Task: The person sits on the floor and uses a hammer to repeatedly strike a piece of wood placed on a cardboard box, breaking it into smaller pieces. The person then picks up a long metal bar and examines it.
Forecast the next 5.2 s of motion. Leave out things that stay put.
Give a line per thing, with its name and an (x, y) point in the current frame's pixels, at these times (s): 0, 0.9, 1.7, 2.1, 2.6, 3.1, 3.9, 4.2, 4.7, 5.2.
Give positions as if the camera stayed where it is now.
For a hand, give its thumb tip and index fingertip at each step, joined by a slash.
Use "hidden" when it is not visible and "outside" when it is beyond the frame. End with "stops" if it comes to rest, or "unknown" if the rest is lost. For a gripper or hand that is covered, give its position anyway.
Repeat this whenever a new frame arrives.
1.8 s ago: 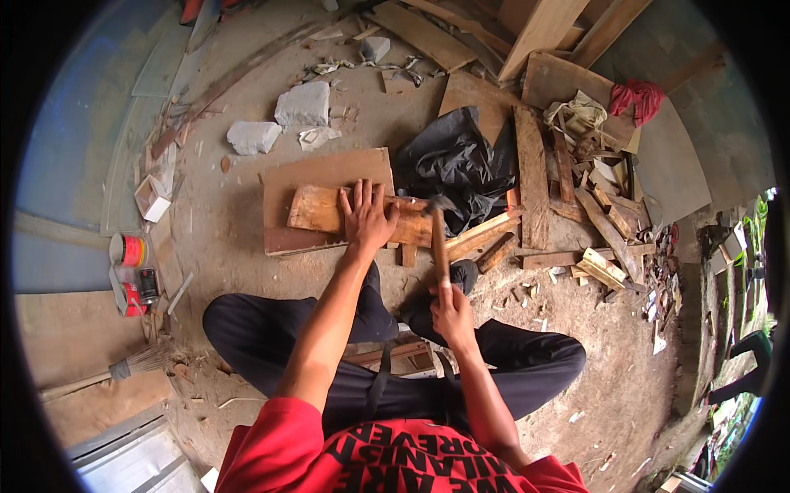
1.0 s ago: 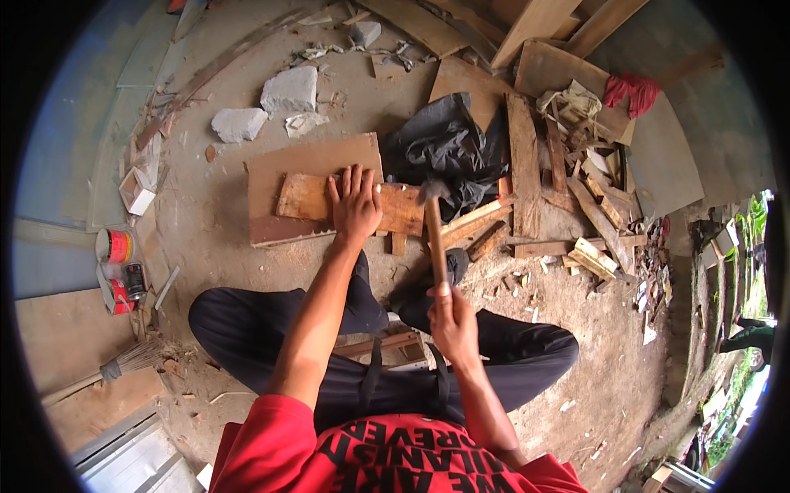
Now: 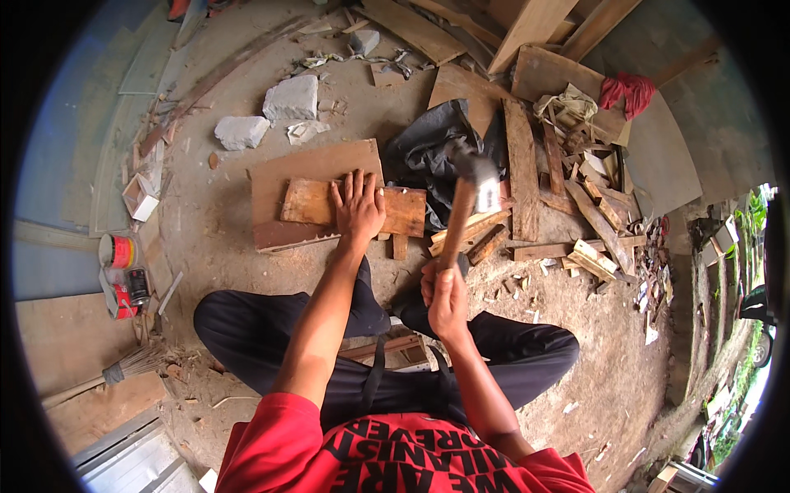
claw hammer with wooden handle: (459, 222) (432, 290) (437, 286) (426, 272) (455, 267) (434, 286) (451, 287) (446, 287) (446, 285) (446, 279)
short weathered wooden plank: (354, 206) (391, 202) (377, 228) (387, 222) (339, 212) stops
left hand: (379, 192)/(371, 173) (354, 222)/(375, 190) (360, 238)/(368, 225) (372, 230)/(367, 228) (320, 209)/(311, 235) (431, 234)/(429, 231) (463, 237)/(456, 237) (416, 214)/(409, 197) (378, 242)/(372, 212) (388, 237)/(373, 216)
right hand: (445, 271)/(427, 273) (431, 320)/(427, 330) (458, 328)/(442, 322) (432, 319)/(423, 300) (450, 305)/(448, 286) (435, 325)/(442, 308) (442, 312)/(447, 312) (442, 310)/(445, 310) (443, 306)/(440, 316) (449, 310)/(439, 309)

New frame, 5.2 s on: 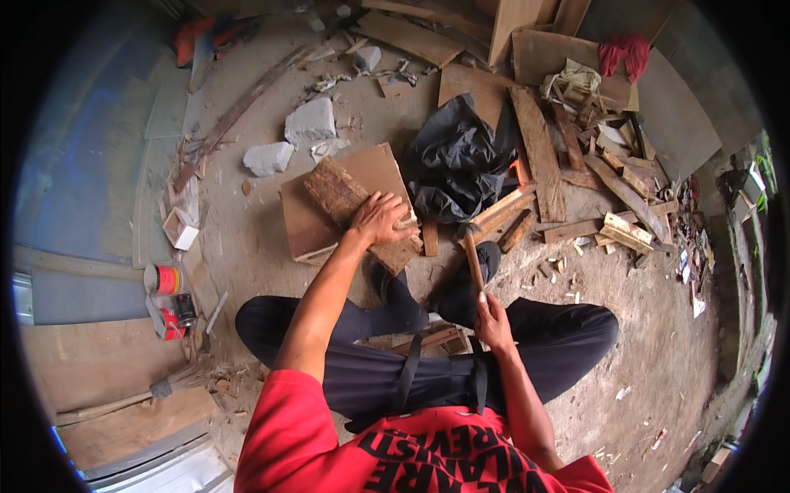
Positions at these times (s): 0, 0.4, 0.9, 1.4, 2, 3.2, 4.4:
claw hammer with wooden handle: (475, 265) (473, 263) (442, 291) (434, 297) (449, 299) (433, 315) (435, 284)
short weathered wooden plank: (362, 214) (348, 190) (326, 194) (331, 193) (312, 201) (339, 215) (334, 156)
left hand: (414, 232)/(398, 215) (357, 165)/(334, 169) (392, 218)/(359, 187) (398, 240)/(370, 202) (372, 218)/(337, 192) (337, 167)/(318, 174) (284, 114)/(283, 132)
right hand: (481, 295)/(472, 296) (483, 297)/(471, 297) (474, 311)/(480, 329) (468, 311)/(474, 322) (486, 314)/(487, 324) (471, 345)/(466, 345) (444, 310)/(466, 321)

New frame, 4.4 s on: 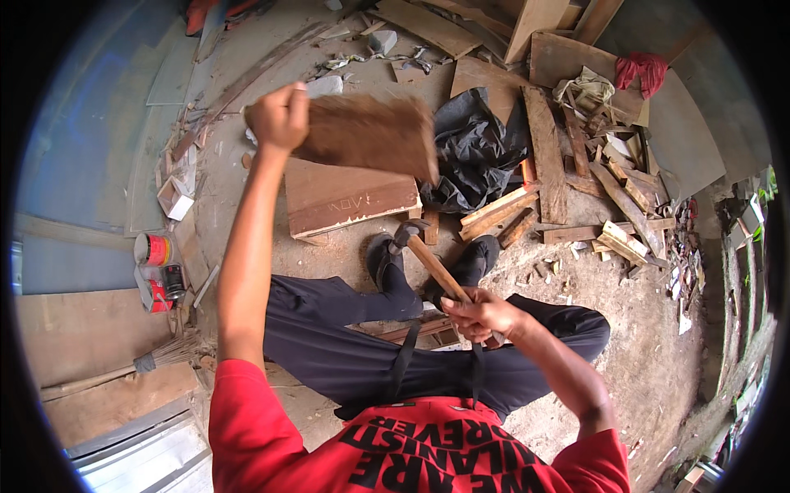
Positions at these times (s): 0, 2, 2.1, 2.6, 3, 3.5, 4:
claw hammer with wooden handle: (439, 274) (466, 261) (453, 266) (455, 247) (451, 205) (452, 200) (436, 212)
short weathered wooden plank: (352, 133) (357, 199) (359, 199) (374, 202) (394, 204) (392, 195) (394, 211)
left hand: (304, 85)/(299, 103) (339, 183)/(367, 203) (337, 183)/(366, 206) (351, 180)/(377, 204) (367, 188)/(391, 202) (368, 173)/(375, 181) (363, 217)/(389, 223)
right hand: (447, 301)/(468, 314) (468, 286)/(450, 298) (466, 298)/(446, 306) (449, 290)/(457, 276) (440, 252)/(458, 233) (449, 245)/(453, 218) (435, 252)/(432, 234)

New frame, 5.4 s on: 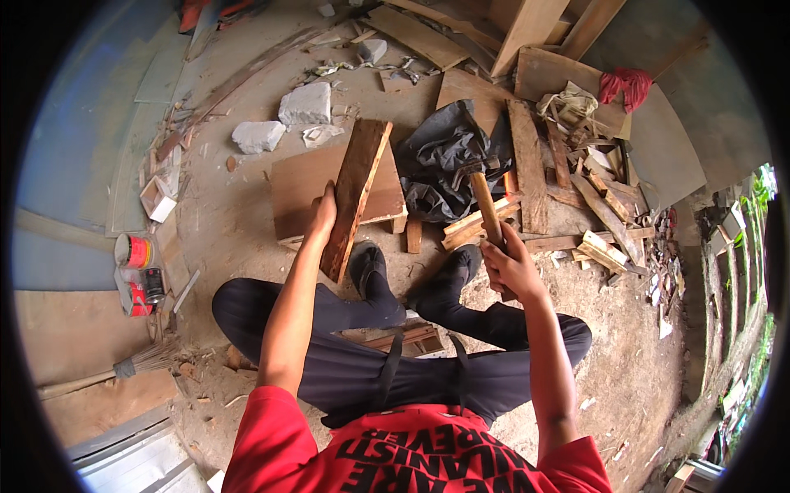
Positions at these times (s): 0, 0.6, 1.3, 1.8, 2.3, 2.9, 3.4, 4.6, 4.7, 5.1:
claw hammer with wooden handle: (489, 216) (466, 223) (466, 227) (458, 224) (419, 235) (422, 243) (415, 251) (474, 211) (470, 215) (465, 223)
short weathered wooden plank: (354, 198) (357, 210) (362, 217) (363, 219) (375, 211) (378, 215) (365, 207) (388, 227) (381, 230) (375, 233)
left hand: (329, 181)/(333, 195) (332, 194)/(341, 209) (340, 205)/(358, 214) (344, 206)/(360, 220) (345, 195)/(359, 212) (347, 198)/(357, 216) (329, 191)/(329, 197) (386, 219)/(412, 225) (380, 222)/(409, 229) (373, 225)/(399, 231)
right hand: (485, 244)/(484, 231) (464, 244)/(471, 235) (461, 239)/(467, 251) (460, 239)/(451, 259) (425, 266)/(418, 291) (427, 273)/(420, 298) (429, 278)/(432, 307) (472, 229)/(471, 253) (466, 232)/(469, 250) (465, 237)/(465, 251)

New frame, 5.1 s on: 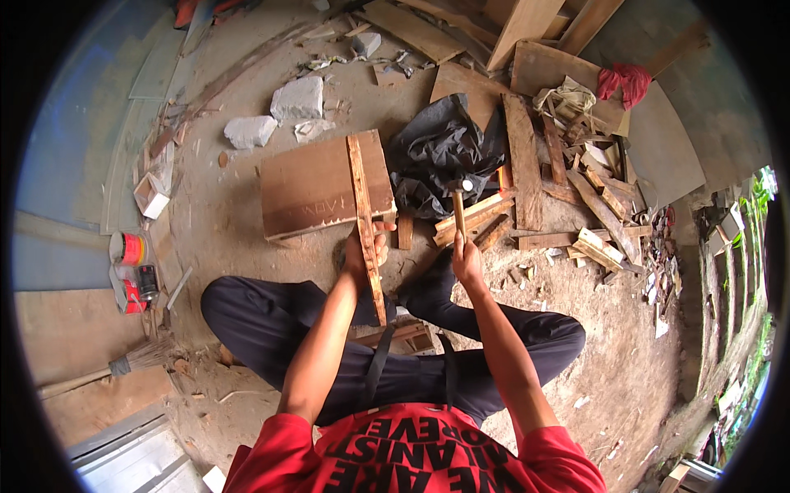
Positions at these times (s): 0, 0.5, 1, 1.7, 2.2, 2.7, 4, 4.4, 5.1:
claw hammer with wooden handle: (459, 218) (430, 256) (407, 257) (410, 243) (406, 271) (405, 281) (402, 298) (469, 275) (451, 287)
short weathered wooden plank: (367, 228) (357, 202) (367, 203) (375, 212) (379, 230) (372, 218) (360, 212) (425, 194) (425, 190)
left hand: (364, 220)/(391, 226) (334, 191)/(357, 203) (340, 188)/(358, 202) (351, 199)/(368, 209) (358, 179)/(380, 197) (380, 173)/(373, 148) (285, 142)/(298, 166) (368, 199)/(368, 196) (372, 181)/(367, 188)
right hand: (459, 233)/(458, 247) (439, 288)/(431, 308) (415, 286)/(415, 307) (421, 268)/(419, 299) (416, 299)/(422, 326) (415, 308)/(427, 323) (437, 344)/(442, 351) (506, 311)/(512, 304) (490, 328)/(492, 325)

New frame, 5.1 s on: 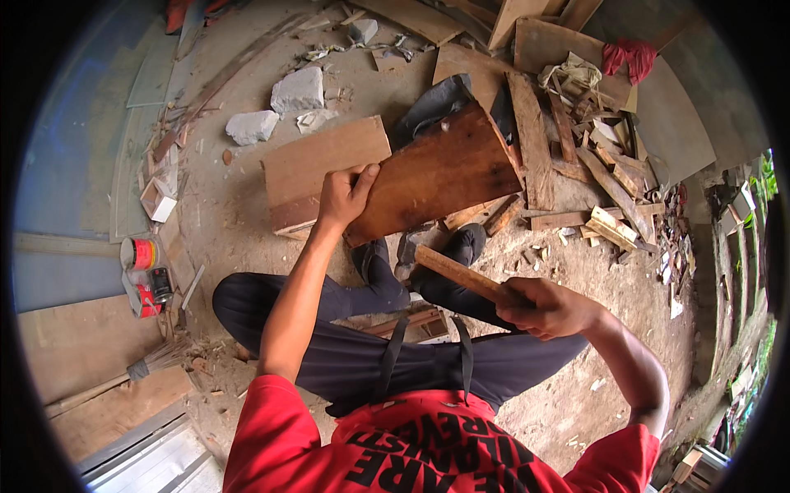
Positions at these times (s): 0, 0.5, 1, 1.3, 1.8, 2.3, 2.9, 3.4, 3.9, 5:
claw hammer with wooden handle: (463, 275) (474, 272) (450, 282) (438, 298) (452, 274) (423, 205) (333, 158) (332, 150) (360, 156) (408, 184)
short weathered wooden plank: (432, 176) (438, 183) (425, 192) (425, 215) (428, 180) (343, 162) (297, 145) (301, 131) (314, 123) (329, 132)
left hand: (377, 169)/(373, 177) (391, 179)/(381, 188) (378, 180)/(371, 182) (387, 194)/(378, 199) (371, 167)/(359, 181) (435, 116)/(414, 89) (297, 66)/(284, 91) (307, 70)/(298, 88) (330, 61)/(314, 77) (363, 63)/(345, 84)
right hand: (504, 317)/(506, 313) (511, 307)/(516, 309) (482, 317)/(489, 323) (466, 337)/(472, 342) (484, 314)/(488, 311) (442, 223)/(457, 215) (337, 111)/(356, 168) (358, 158)/(394, 194) (410, 182)/(423, 208) (449, 207)/(453, 218)

